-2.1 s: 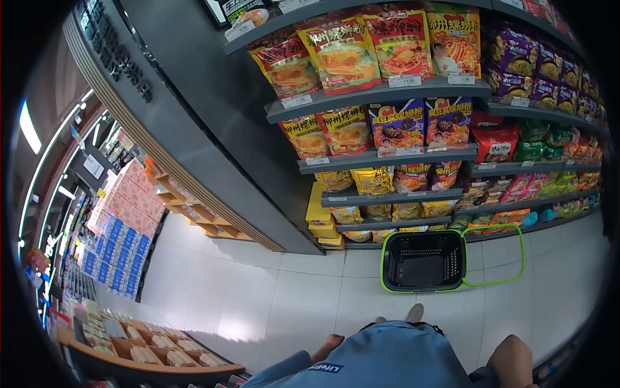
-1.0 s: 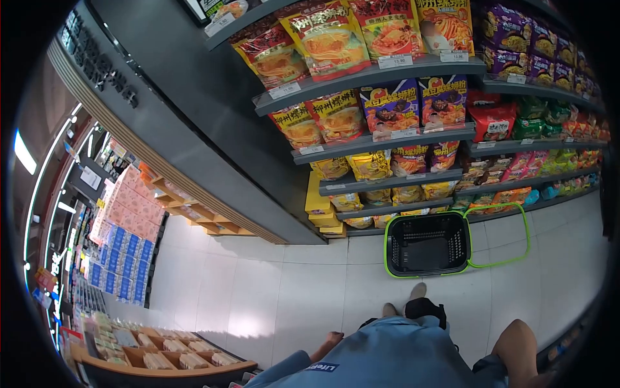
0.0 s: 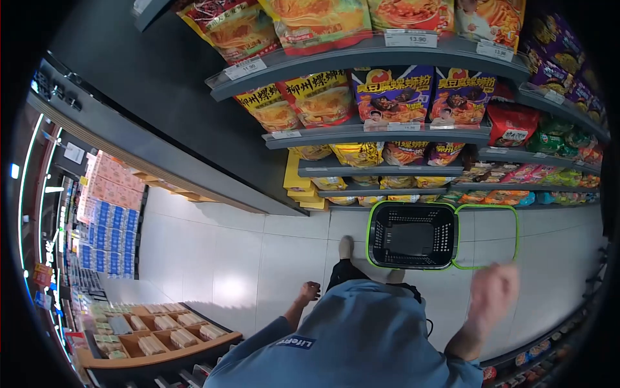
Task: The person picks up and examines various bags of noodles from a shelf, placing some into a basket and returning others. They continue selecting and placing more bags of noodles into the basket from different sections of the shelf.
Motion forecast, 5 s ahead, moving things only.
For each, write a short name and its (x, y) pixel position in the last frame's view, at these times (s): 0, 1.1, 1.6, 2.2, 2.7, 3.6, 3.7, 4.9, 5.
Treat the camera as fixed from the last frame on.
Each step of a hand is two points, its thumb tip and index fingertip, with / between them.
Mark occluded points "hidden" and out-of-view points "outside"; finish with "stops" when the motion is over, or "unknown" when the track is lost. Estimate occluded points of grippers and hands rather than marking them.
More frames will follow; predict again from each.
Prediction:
red and yellow noodle bag: (270, 109) (270, 109) (270, 108) (225, 119) (256, 157) (348, 174) (353, 176) (372, 186) (376, 188)
red and yellow noodle bag: (319, 98) (319, 98) (319, 98) (319, 98) (319, 98) (319, 98) (319, 98) (321, 123) (308, 141)
left hand: (319, 284)/(320, 286) (249, 109)/(238, 106) (250, 96)/(249, 94) (204, 118)/(206, 117) (221, 145)/(226, 141) (251, 120)/(251, 118) (249, 109)/(246, 107) (296, 125)/(297, 114) (289, 134)/(293, 123)
right hand: (489, 287)/(484, 290) (366, 206)/(368, 212) (340, 170)/(343, 173) (354, 190)/(355, 194) (314, 184)/(321, 172) (345, 189)/(350, 179) (348, 192)/(354, 182) (365, 199)/(374, 190) (368, 200)/(378, 191)

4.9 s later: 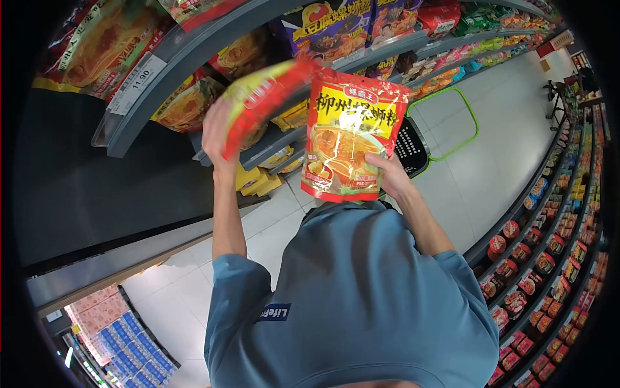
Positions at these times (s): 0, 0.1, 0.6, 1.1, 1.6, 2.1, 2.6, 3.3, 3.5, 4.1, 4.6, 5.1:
red and yellow noodle bag: (351, 138) (354, 137) (387, 120) (413, 130) (419, 140) (433, 153) (424, 159) (400, 169) (388, 174) (380, 155) (387, 150) (370, 159)
red and yellow noodle bag: (262, 100) (265, 130) (317, 145) (362, 144) (379, 145) (371, 145) (397, 151) (399, 176) (388, 180) (364, 175) (384, 153) (366, 161)
left hand: (232, 120)/(227, 107) (237, 136)/(234, 120) (295, 154)/(298, 151) (337, 143)/(342, 144) (358, 140)/(360, 141) (380, 142)/(390, 153) (388, 146)/(398, 150) (374, 159)/(378, 160) (366, 164)/(369, 164) (349, 162)/(344, 154) (376, 151)/(378, 144) (353, 159)/(357, 155)
right hand: (366, 157)/(362, 141) (367, 155)/(364, 139) (375, 149)/(373, 134) (400, 157)/(395, 147) (420, 156)/(413, 148) (451, 165)/(442, 157) (441, 174)/(433, 165) (432, 189)/(420, 173) (409, 196)/(406, 179) (379, 186)/(388, 170) (388, 166)/(401, 157) (371, 168)/(375, 164)

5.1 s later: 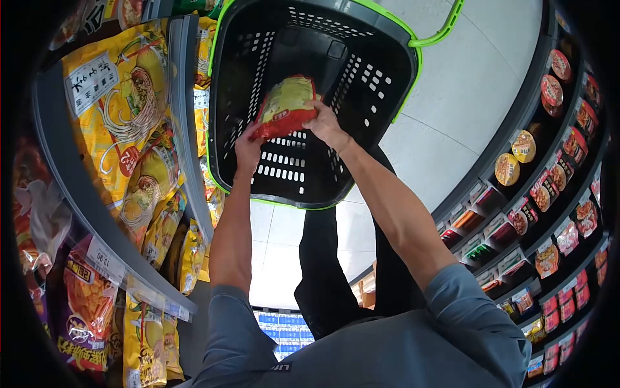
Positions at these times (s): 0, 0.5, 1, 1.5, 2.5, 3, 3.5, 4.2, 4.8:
red and yellow noodle bag: (285, 113) (298, 134) stops
left hand: (261, 139)/(260, 123) (286, 195)/(287, 191) (229, 289)/(230, 282) (289, 312)/(302, 311) (262, 343)/(266, 335) outside outside outside outside
right hand: (301, 124)/(304, 103) (318, 158)/(321, 148) (439, 198)/(429, 203) (427, 250)/(428, 242) (342, 309)/(347, 296) outside outside outside outside

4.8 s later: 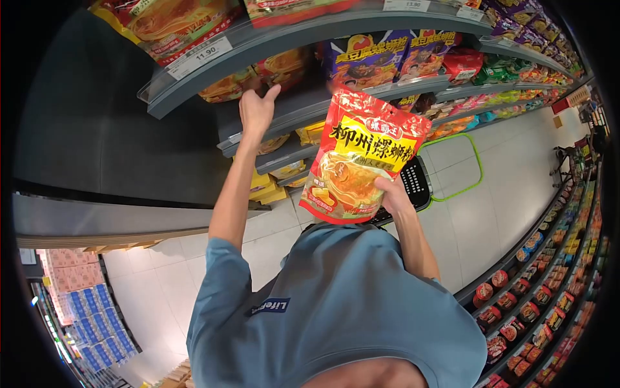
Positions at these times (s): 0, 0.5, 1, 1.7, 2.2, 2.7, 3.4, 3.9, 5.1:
red and yellow noodle bag: (361, 157) (385, 164) (376, 163) (391, 137) (363, 172) (360, 175) (357, 156) (365, 181) (393, 193)
red and yellow noodle bag: (285, 68) (288, 71) (268, 78) (325, 150) (353, 183) (354, 185) (354, 189) (340, 194) (365, 204)
left hand: (278, 88)/(263, 85) (291, 60)/(278, 54) (250, 95)/(251, 89) (296, 142)/(303, 139) (335, 165)/(341, 164) (334, 170)/(338, 171) (366, 143)/(362, 155) (371, 158)/(365, 162) (389, 182)/(395, 181)
right hand: (374, 182)/(373, 155) (399, 188)/(397, 164) (390, 185)/(389, 161) (373, 162)/(366, 152) (389, 176)/(371, 173) (384, 198)/(379, 182) (380, 202)/(375, 185) (387, 208)/(380, 189) (408, 236)/(407, 238)

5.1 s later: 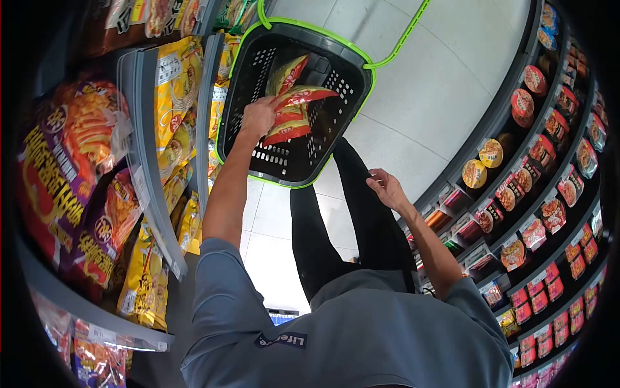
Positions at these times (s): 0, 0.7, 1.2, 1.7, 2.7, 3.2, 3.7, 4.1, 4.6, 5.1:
red and yellow noodle bag: (301, 96) (277, 107) (277, 107) (277, 107) (277, 107) (277, 107) (277, 107) hidden hidden hidden
purple noodle bag: (99, 373) (99, 373) (99, 373) (99, 373) hidden outside hidden outside outside (195, 346)
left hand: (273, 112)/(281, 99) (276, 191)/(276, 190) (243, 269)/(245, 259) outside/(134, 385) outside outside unknown
right hand: (369, 182)/(371, 174) (351, 183)/(353, 177) (399, 154)/(397, 150) (152, 379)/(128, 361) unknown

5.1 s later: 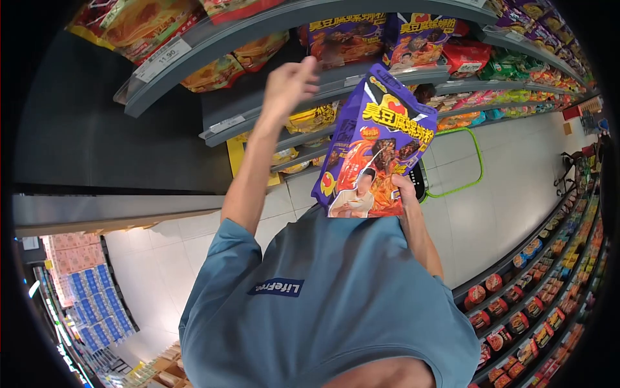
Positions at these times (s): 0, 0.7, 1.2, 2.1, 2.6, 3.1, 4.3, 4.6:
purple noodle bag: (374, 147) (385, 145) (391, 146) (389, 146) (393, 148) (401, 152) (393, 153) (392, 152)
left hand: (308, 59)/(309, 71) (265, 49)/(244, 53) (224, 72)/(209, 80) (215, 77)/(192, 91) (286, 55)/(283, 51) (288, 50)/(288, 45) (288, 51)/(286, 46) (286, 54)/(286, 50)
right hand: (391, 180)/(381, 162) (401, 178)/(390, 161) (403, 180)/(395, 162) (403, 180)/(395, 161) (408, 184)/(400, 163) (411, 185)/(406, 167) (403, 184)/(398, 167) (403, 183)/(397, 167)

